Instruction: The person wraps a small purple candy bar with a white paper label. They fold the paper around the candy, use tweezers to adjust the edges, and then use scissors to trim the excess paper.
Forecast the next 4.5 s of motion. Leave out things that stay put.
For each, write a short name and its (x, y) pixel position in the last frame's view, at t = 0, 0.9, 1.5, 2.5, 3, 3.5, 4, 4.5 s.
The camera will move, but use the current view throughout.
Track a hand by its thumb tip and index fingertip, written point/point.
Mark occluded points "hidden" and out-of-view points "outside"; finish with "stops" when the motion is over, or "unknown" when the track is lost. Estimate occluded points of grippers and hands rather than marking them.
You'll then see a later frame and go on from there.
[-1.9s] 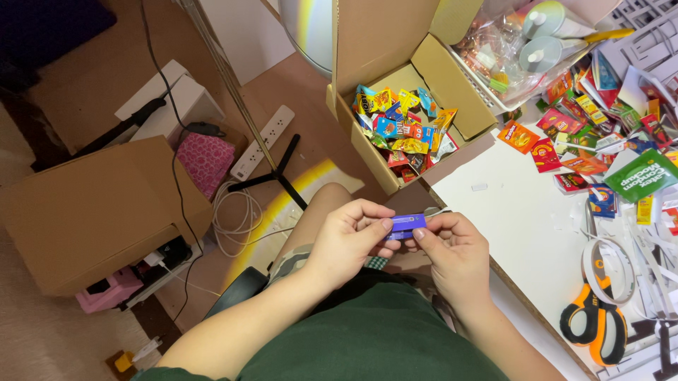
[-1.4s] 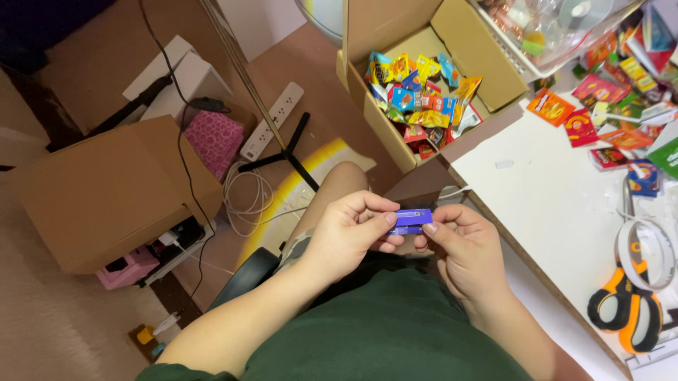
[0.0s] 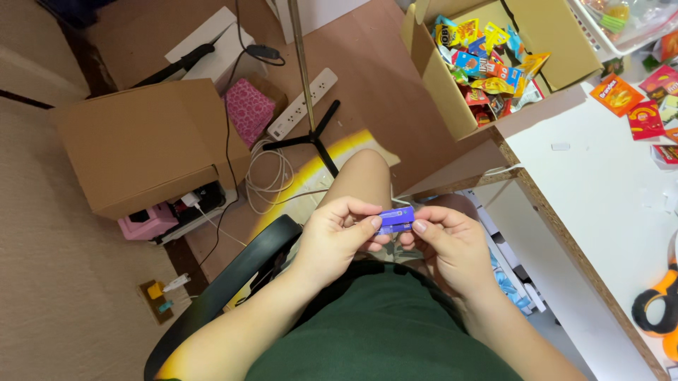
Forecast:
small purple candy wrapper: (395, 220) (385, 188) (390, 193) (402, 203) (404, 214) (412, 216) (416, 218) (418, 220)
left hand: (378, 220)/(381, 210) (370, 190)/(370, 180) (379, 196)/(378, 183) (393, 205)/(392, 189) (407, 218)/(403, 201) (406, 212)/(412, 200) (399, 208)/(401, 212) (403, 217)/(407, 220)
right hand: (416, 224)/(415, 218) (405, 190)/(405, 181) (411, 194)/(413, 186) (420, 207)/(424, 204) (414, 216)/(424, 216) (425, 216)/(433, 215) (431, 217)/(439, 218) (436, 218)/(444, 219)

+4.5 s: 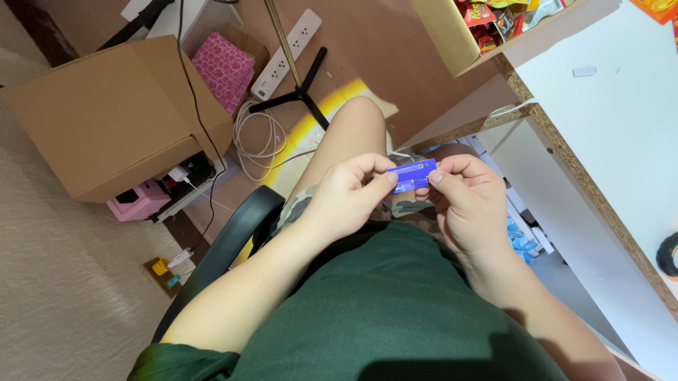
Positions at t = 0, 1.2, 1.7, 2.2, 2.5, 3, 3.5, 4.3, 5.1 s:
small purple candy wrapper: (412, 176) (398, 180) (406, 172) (408, 171) (411, 171) (434, 173) (459, 183) (500, 204) (521, 204)
left hand: (394, 175)/(399, 177) (401, 187)/(404, 173) (388, 173)/(396, 156) (391, 171)/(398, 156) (392, 170)/(396, 151) (414, 173)/(419, 156) (451, 193)/(463, 166) (480, 221)/(496, 183) (506, 213)/(516, 192)
right hand: (432, 172)/(441, 172) (416, 182)/(423, 183) (424, 180)/(430, 180) (423, 179)/(427, 173) (426, 178)/(428, 172) (447, 178)/(441, 175) (478, 188)/(463, 183) (500, 218)/(496, 207) (512, 222)/(521, 206)

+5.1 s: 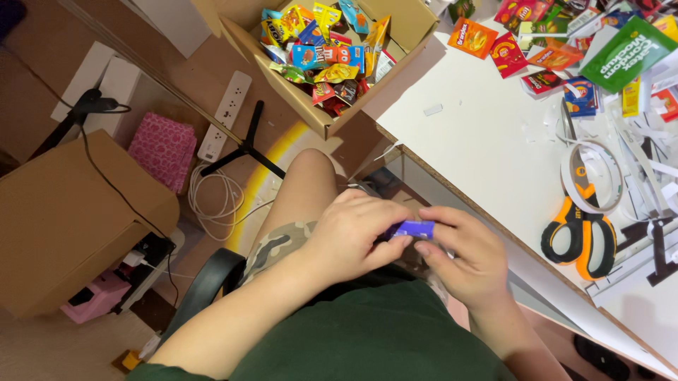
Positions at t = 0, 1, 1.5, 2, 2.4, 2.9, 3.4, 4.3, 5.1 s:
small purple candy wrapper: (413, 229) (394, 216) (388, 217) (398, 209) (461, 147) (460, 141) (460, 135) stops
small flat dark insert piece: hidden hidden (363, 213) (365, 208) (357, 214) hidden hidden (390, 223) (400, 220)
left hand: (409, 238)/(413, 217) (391, 216)/(404, 205) (387, 215)/(390, 212) (390, 208)/(393, 207) (384, 213)/(389, 200) (375, 218)/(379, 206) (381, 208)/(390, 202) (388, 222)/(390, 208) (395, 220)/(399, 205)
right hand: (419, 243)/(421, 228) (400, 221)/(398, 209) (397, 224)/(394, 212) (407, 211)/(406, 200) (476, 154)/(455, 139) (431, 118)/(432, 115) (410, 163)/(421, 165) (390, 227)/(387, 223) (403, 228)/(399, 222)

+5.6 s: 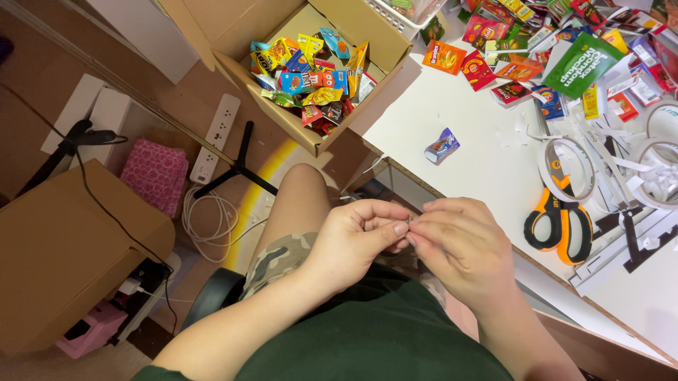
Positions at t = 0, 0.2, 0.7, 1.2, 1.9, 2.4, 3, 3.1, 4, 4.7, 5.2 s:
small purple candy wrapper: (442, 146) (442, 146) (442, 146) (442, 146) (442, 146) (442, 146) (442, 146) (442, 146) (442, 146) (439, 164) (438, 177)
small flat dark insert piece: (410, 223) (411, 225) (419, 227) (421, 229) (414, 230) (414, 230) (413, 235) (416, 240) (437, 244) (474, 215) (472, 209)
left hand: (405, 226)/(407, 213) (408, 225)/(409, 213) (414, 227)/(416, 217) (417, 230)/(420, 220) (410, 229)/(414, 218) (410, 232)/(414, 219) (408, 234)/(414, 221) (410, 239)/(415, 226) (433, 240)/(435, 205) (436, 154)/(442, 153) (432, 177)/(438, 137)
right hand: (410, 231)/(409, 227) (411, 229)/(411, 227) (422, 233)/(418, 233) (427, 235)/(422, 237) (421, 234)/(416, 236) (414, 235)/(414, 237) (419, 232)/(416, 238) (426, 233)/(420, 237) (447, 240)/(439, 230) (487, 217)/(490, 215) (483, 211)/(488, 206)

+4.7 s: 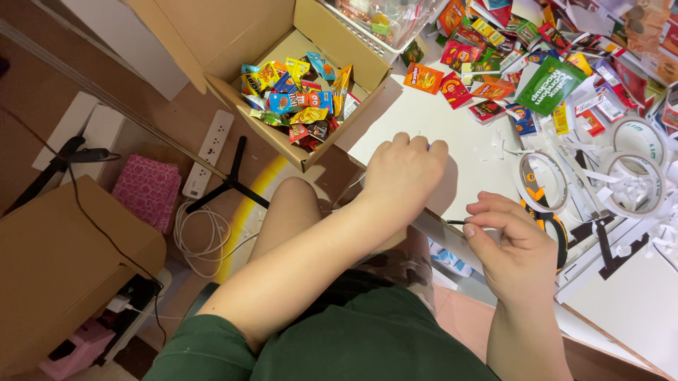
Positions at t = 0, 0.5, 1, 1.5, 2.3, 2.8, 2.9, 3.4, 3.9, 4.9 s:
small purple candy wrapper: (421, 174) (420, 186) (390, 203) (391, 221) (396, 228) (392, 231) (396, 235) (394, 238) (385, 224) (390, 225)
small flat dark insert piece: (457, 222) (454, 216) (410, 225) (411, 234) hidden hidden hidden hidden hidden hidden
white tweezers: (575, 177) (575, 177) (575, 177) (575, 177) (575, 177) (575, 177) (575, 177) (575, 177) (575, 177) (540, 163)
left hand: (421, 164)/(426, 163) (415, 186)/(420, 148) (378, 195)/(391, 186) (381, 197)/(380, 219) (375, 218)/(402, 205) (388, 231)/(402, 209) (392, 236)/(405, 212) (390, 234)/(403, 217) (376, 219)/(398, 206) (379, 220)/(403, 209)
right hand: (469, 224)/(471, 222) (464, 218)/(468, 213) (419, 224)/(423, 225) (418, 237)/(419, 235) (409, 246)/(416, 246) (409, 254)/(416, 229) (407, 259)/(413, 222) (398, 268)/(399, 228) (500, 195)/(503, 185) (548, 189)/(556, 182)

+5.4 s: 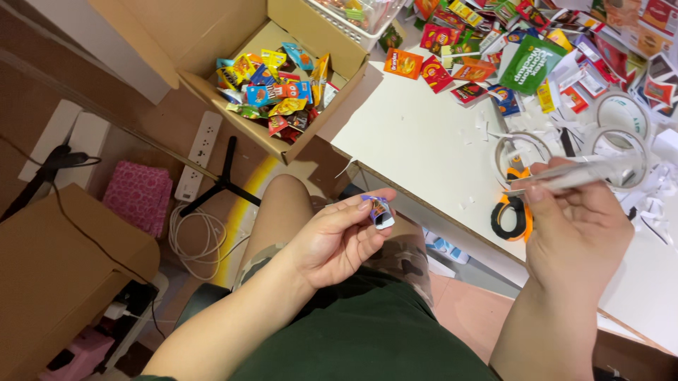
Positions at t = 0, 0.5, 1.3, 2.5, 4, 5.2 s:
small purple candy wrapper: (379, 211) (368, 204) (369, 210) (366, 209) (369, 212) (368, 222)
white tweezers: (572, 176) (488, 297) (420, 279) (417, 273) (459, 267) (432, 290)
left hand: (368, 209)/(389, 195) (355, 201)/(371, 182) (362, 205)/(372, 188) (356, 209)/(372, 186) (359, 211)/(375, 187) (360, 217)/(379, 202)
right hand: (531, 184)/(553, 163) (437, 269)/(455, 254) (391, 256)/(394, 234) (380, 241)/(386, 228) (409, 249)/(419, 236) (391, 264)/(394, 258)

